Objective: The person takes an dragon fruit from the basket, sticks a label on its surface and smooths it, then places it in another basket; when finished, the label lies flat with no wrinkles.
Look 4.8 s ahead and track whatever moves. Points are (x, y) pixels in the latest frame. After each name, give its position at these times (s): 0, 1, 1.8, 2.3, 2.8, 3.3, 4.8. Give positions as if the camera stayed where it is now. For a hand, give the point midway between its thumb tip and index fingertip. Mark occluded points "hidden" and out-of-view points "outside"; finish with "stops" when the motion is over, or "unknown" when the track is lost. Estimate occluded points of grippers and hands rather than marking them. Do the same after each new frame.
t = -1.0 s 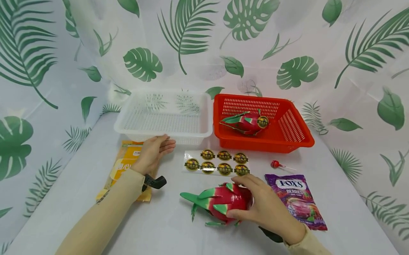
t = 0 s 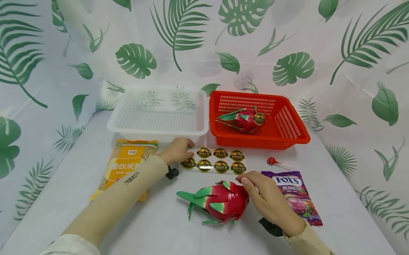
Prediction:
round gold and black label: (204, 152) (204, 152) (206, 158) (206, 160) (207, 158) (220, 157) (231, 185)
clear sheet of gold labels: (213, 160) (213, 165) (214, 167) (215, 169) (214, 166) (212, 164) (215, 166)
left hand: (201, 149) (200, 153) (202, 155) (202, 155) (200, 152) (197, 151) (230, 180)
right hand: (245, 179) (230, 162) (214, 155) (213, 155) (215, 155) (228, 159) (238, 175)

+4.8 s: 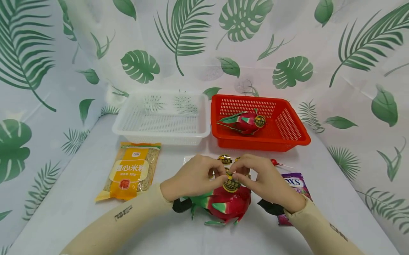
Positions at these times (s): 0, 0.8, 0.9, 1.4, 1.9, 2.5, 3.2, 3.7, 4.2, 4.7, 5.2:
round gold and black label: (231, 183) (233, 202) (234, 204) (239, 203) (238, 206) (238, 207) (240, 207) (239, 207) stops
left hand: (231, 180) (233, 197) (234, 199) (238, 199) (234, 205) (233, 204) (236, 202) (235, 205) (236, 208) stops
right hand: (239, 175) (251, 196) (250, 198) (249, 204) (249, 204) (250, 208) (253, 202) (253, 201) (254, 207) (254, 211) (255, 208)

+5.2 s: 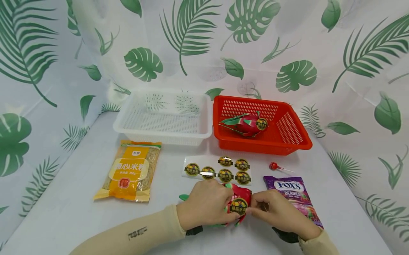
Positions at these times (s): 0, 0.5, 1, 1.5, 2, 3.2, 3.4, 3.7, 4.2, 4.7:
pink and green dragon fruit: (228, 205) (228, 205) (228, 204) (228, 205) (227, 206) (227, 206) (227, 205) (229, 197) (235, 165) (247, 135)
round gold and black label: (238, 207) (239, 207) (239, 208) (239, 208) (238, 208) (239, 210) (238, 208) (239, 201) (246, 167) (256, 138)
left hand: (237, 211) (237, 208) (235, 205) (236, 205) (242, 201) (241, 202) (241, 201) (242, 192) (250, 161) (260, 132)
right hand: (256, 212) (257, 211) (256, 210) (256, 211) (265, 191) (272, 145) stops

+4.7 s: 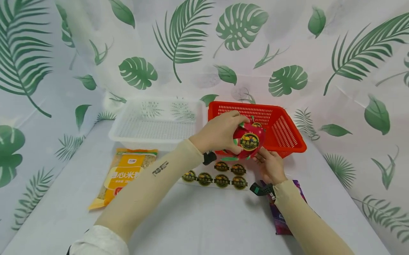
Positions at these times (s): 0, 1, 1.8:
pink and green dragon fruit: (240, 140) (249, 132) (244, 130)
round gold and black label: (250, 142) (255, 133) (249, 129)
left hand: (254, 136) (261, 127) (254, 127)

